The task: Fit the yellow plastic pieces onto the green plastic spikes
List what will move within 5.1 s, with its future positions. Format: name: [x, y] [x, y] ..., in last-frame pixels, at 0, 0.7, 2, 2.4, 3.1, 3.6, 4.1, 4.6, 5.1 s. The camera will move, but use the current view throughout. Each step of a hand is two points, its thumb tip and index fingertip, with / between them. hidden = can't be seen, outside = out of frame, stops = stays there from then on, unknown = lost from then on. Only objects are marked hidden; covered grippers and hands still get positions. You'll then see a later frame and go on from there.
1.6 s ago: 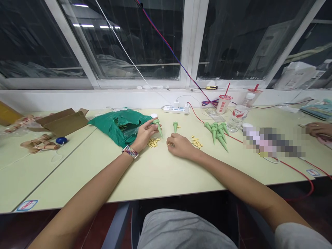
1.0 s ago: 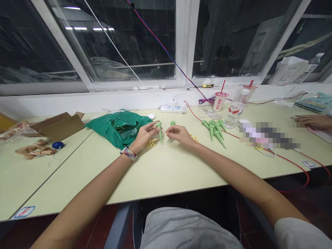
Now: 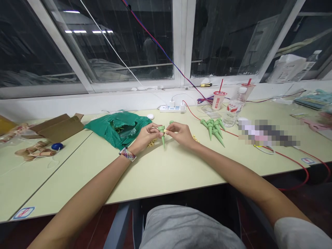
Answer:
small yellow plastic piece: [164, 131] [166, 135] [165, 134] [166, 134] [169, 136] stops
small yellow plastic piece: hidden hidden hidden [189, 132] [172, 136] stops
left hand: [163, 135]/[161, 129] [166, 139]/[163, 132] [167, 135]/[165, 131] [169, 137]/[165, 131] [171, 138]/[168, 133] [171, 137]/[167, 132] [171, 137]/[167, 133] [171, 138]/[167, 133] [173, 140]/[168, 134]
right hand: [165, 132]/[166, 131] [167, 135]/[168, 136] [192, 132]/[189, 133] [190, 131]/[188, 132] [172, 138]/[173, 138] [172, 137]/[172, 138] [173, 139]/[173, 137] [173, 137]/[173, 140] [173, 136]/[176, 141]

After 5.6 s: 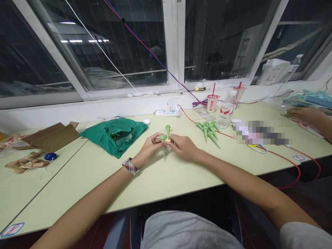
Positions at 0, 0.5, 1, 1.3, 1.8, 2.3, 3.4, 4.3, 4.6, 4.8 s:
green plastic spike: [163, 145] [163, 144] [163, 144] [163, 141] [164, 140] [176, 132] stops
small yellow plastic piece: [166, 140] [166, 140] [166, 140] [167, 140] [168, 140] [179, 132] stops
small yellow plastic piece: [169, 140] [169, 140] [169, 140] [168, 140] [171, 141] [181, 132] stops
left hand: [169, 142]/[167, 138] [170, 142]/[167, 140] [169, 142]/[167, 139] [169, 141]/[165, 137] [168, 140]/[167, 137] [161, 137]/[162, 137] stops
right hand: [168, 142]/[171, 145] [169, 142]/[171, 145] [169, 142]/[171, 144] [168, 140]/[170, 145] [170, 141]/[171, 141] [181, 132]/[180, 132] [180, 132]/[178, 132] [181, 129]/[179, 130] [195, 123]/[192, 122] [201, 123]/[202, 121]

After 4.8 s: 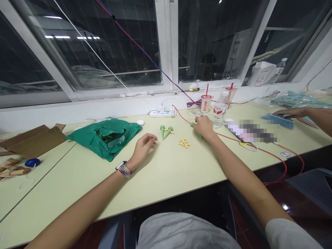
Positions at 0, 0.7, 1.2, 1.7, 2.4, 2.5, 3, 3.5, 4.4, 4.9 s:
green plastic spike: hidden [194, 123] [159, 135] [135, 135] [135, 134] [134, 134] [138, 135] [139, 135] [153, 144] [155, 141]
small yellow plastic piece: hidden hidden hidden hidden [150, 154] [152, 153] [154, 152] [154, 152] [156, 139] [157, 138]
left hand: [156, 139]/[156, 140] [155, 138]/[155, 137] [158, 139]/[158, 130] [134, 129]/[137, 126] [132, 125]/[138, 130] [130, 123]/[139, 130] [135, 125]/[143, 135] [136, 126]/[145, 133] [153, 137]/[155, 134] [154, 139]/[154, 132]
right hand: [196, 123]/[196, 122] [194, 126]/[195, 124] [161, 139]/[160, 136] [150, 157]/[144, 151] [152, 153]/[151, 156] [154, 153]/[152, 154] [158, 152]/[152, 154] [157, 153]/[154, 154] [158, 140]/[157, 139] [157, 140]/[158, 138]

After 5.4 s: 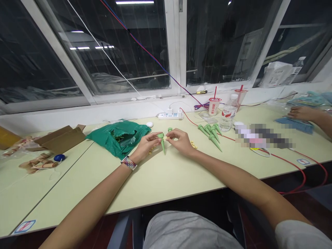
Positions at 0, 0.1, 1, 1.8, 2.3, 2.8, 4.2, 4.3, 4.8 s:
green plastic spike: [162, 142] [163, 142] [162, 141] [163, 145] [159, 142] [160, 142] [168, 148] stops
small yellow plastic piece: [165, 136] [166, 137] [165, 137] [166, 141] [163, 138] [163, 138] [171, 144] stops
small yellow plastic piece: hidden hidden hidden hidden hidden [193, 140] [174, 145] stops
left hand: [162, 140]/[162, 133] [162, 140]/[163, 133] [161, 138]/[161, 133] [163, 142]/[162, 137] [160, 138]/[160, 134] [163, 139]/[161, 133] [172, 145]/[169, 139] stops
right hand: [167, 139]/[167, 138] [167, 139]/[166, 138] [164, 139]/[168, 137] [164, 144]/[167, 142] [193, 137]/[192, 139] [196, 140]/[194, 140] [178, 146]/[176, 146] [177, 147]/[175, 147] [174, 144]/[175, 148]

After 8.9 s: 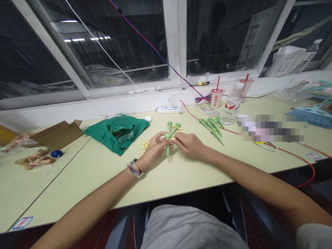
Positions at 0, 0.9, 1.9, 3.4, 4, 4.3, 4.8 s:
green plastic spike: [168, 144] [168, 143] [178, 133] stops
small yellow plastic piece: [171, 139] [171, 139] [183, 131] stops
small yellow plastic piece: [174, 139] [174, 139] [185, 131] hidden [186, 134] stops
left hand: [174, 140]/[171, 136] [173, 140]/[170, 134] [166, 137]/[166, 134] [167, 138]/[168, 137] [154, 140]/[154, 140] [156, 141]/[155, 142] [159, 133]/[159, 136]
right hand: [174, 140]/[176, 144] [173, 140]/[176, 144] [184, 132]/[185, 133] [184, 132]/[187, 134] [187, 129]/[188, 132] [188, 128]/[188, 132] [197, 122]/[198, 122]

